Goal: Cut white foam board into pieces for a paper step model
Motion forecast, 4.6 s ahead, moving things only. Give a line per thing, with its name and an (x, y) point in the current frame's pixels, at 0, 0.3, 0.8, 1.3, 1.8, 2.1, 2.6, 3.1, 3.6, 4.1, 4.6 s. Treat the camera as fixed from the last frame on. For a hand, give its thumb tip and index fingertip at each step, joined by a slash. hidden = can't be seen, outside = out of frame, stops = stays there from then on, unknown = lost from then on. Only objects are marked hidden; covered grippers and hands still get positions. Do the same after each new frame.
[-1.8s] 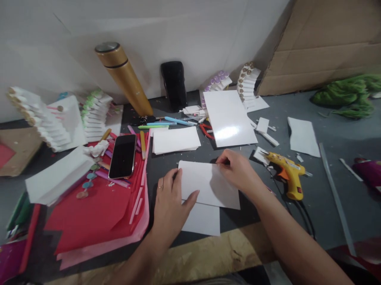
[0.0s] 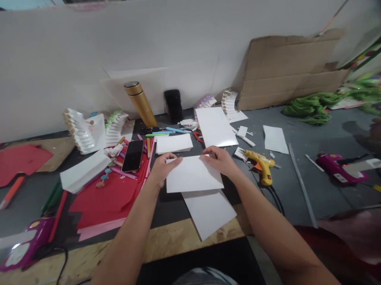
narrow white foam board piece: (193, 174) (210, 137) (209, 131) (205, 133) stops
medium white foam board piece: (208, 208) (207, 204) (210, 206) (207, 207) (188, 201) (194, 206) (183, 198) (181, 168) (180, 159) (177, 159) (180, 148)
left hand: (183, 158)/(177, 160) (193, 177)/(183, 170) (194, 187)/(185, 177) (178, 192)/(174, 182) (188, 170)/(188, 161) (191, 176)/(193, 168) (172, 161)/(188, 162) (149, 152)/(172, 154) (166, 157)/(167, 151) (164, 154)/(169, 149) (169, 156)/(171, 152)
right hand: (204, 155)/(205, 155) (226, 138)/(228, 139) (221, 141)/(223, 135) (200, 166)/(205, 167) (196, 164)/(198, 162) (194, 166)/(194, 169) (201, 149)/(199, 157) (199, 155)/(203, 158) (199, 155)/(205, 164) (193, 167)/(196, 170) (196, 161)/(196, 159)

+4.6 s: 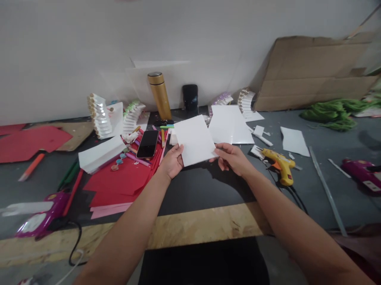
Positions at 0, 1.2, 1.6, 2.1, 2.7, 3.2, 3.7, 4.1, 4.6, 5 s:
medium white foam board piece: (195, 140) (201, 141) (197, 139) (194, 136) (191, 133) (197, 139) (201, 150) (207, 168) (223, 156) (207, 137)
left hand: (185, 146)/(187, 143) (194, 150)/(195, 142) (190, 149)/(191, 142) (191, 147)/(188, 141) (188, 147)/(186, 140) (182, 142)/(183, 140) (187, 147)/(185, 146) (189, 144)/(191, 148) (195, 157)/(196, 147) (197, 155)/(187, 138)
right hand: (214, 152)/(213, 151) (198, 168)/(200, 175) (203, 163)/(202, 166) (203, 164)/(205, 166) (233, 134)/(224, 142) (215, 153)/(217, 152) (219, 144)/(219, 154) (218, 148)/(220, 154) (228, 138)/(220, 144) (237, 131)/(229, 137)

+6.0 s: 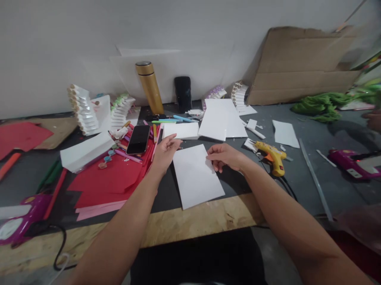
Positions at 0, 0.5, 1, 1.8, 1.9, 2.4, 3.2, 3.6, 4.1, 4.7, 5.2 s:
narrow white foam board piece: (213, 122) (213, 122) (213, 122) (213, 122) (213, 122) (212, 121) (215, 121) (215, 121) (215, 122) (216, 119) (211, 112)
medium white foam board piece: (197, 175) (195, 168) (195, 168) (195, 168) (195, 168) (194, 165) (179, 164) (184, 166) (190, 169) (189, 166) (184, 170)
left hand: (181, 141)/(177, 135) (174, 141)/(173, 137) (171, 141)/(171, 136) (177, 151)/(183, 149) (180, 150)/(185, 146) (218, 194)/(219, 171) (196, 158)/(191, 153) (186, 157)/(168, 146) (185, 155)/(167, 146) (179, 145)/(170, 138) (175, 142)/(169, 141)
right hand: (204, 158)/(209, 156) (208, 151)/(213, 155) (220, 136)/(216, 131) (209, 146)/(209, 138) (217, 141)/(216, 133) (216, 141)/(219, 128) (219, 140)/(221, 136) (220, 140)/(221, 136) (198, 150)/(196, 143) (208, 144)/(209, 139) (212, 143)/(201, 127)

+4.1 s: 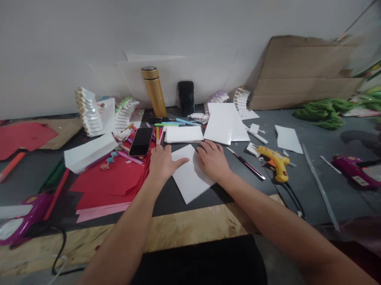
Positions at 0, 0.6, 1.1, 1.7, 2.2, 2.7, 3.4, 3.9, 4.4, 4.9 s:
narrow white foam board piece: (218, 126) (219, 123) (215, 117) (186, 128) stops
medium white foam board piece: (192, 173) (191, 169) (186, 174) (187, 177) (190, 173) (188, 168) (186, 162) (180, 169) (179, 165) (178, 160)
large glossy white foam board sheet: (232, 122) (232, 122) (232, 122) (229, 122) (225, 116) (216, 128) (214, 134) (221, 155) (216, 165) (215, 159)
left hand: (187, 158)/(169, 149) (182, 148)/(172, 141) (177, 145)/(172, 144) (180, 147)/(176, 148) (178, 146)/(174, 147) unknown
right hand: (200, 154)/(198, 147) (210, 148)/(211, 142) (214, 147)/(204, 131) (219, 142)/(233, 128) (229, 135)/(231, 129) (247, 135)/(235, 126) (224, 135)/(221, 129) (234, 131)/(234, 132) (231, 135)/(229, 134) (234, 134)/(231, 131)

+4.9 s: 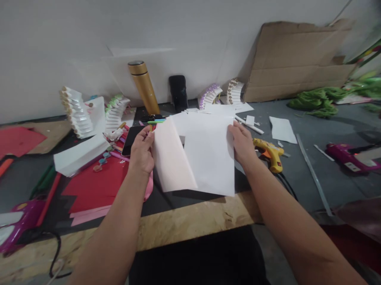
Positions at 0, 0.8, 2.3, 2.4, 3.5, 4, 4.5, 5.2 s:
medium white foam board piece: (172, 157) (161, 155) (184, 185) (184, 185) (175, 179) (182, 155) (181, 152) (185, 133)
large glossy white foam board sheet: (209, 154) hidden (205, 133) (205, 130) (198, 138) (184, 142) (179, 140) (180, 118)
left hand: (155, 131)/(151, 128) (152, 130)/(151, 129) (191, 152)/(189, 139) (190, 152)/(188, 137) (173, 148)/(168, 147) (166, 134)/(159, 137) (160, 132)/(152, 130) (173, 138)/(174, 131)

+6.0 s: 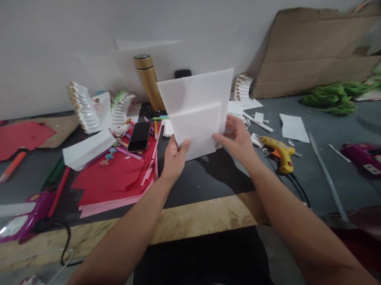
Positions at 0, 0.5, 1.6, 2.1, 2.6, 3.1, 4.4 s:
medium white foam board piece: (196, 131) (199, 133) (212, 136) (208, 135) (206, 130) (274, 107) (200, 125)
large glossy white foam board sheet: (196, 112) (199, 115) (210, 129) (208, 126) (204, 115) (199, 122) (200, 110)
left hand: (189, 140)/(186, 132) (191, 141)/(190, 136) (203, 155)/(200, 136) (191, 141)/(184, 125) (200, 148)/(187, 124) (187, 141)/(185, 130) (194, 144)/(187, 134)
right hand: (214, 136)/(222, 121) (212, 143)/(213, 134) (219, 136)/(222, 138) (218, 138)/(218, 135) (217, 135)/(221, 130) (276, 116)/(275, 111) unknown

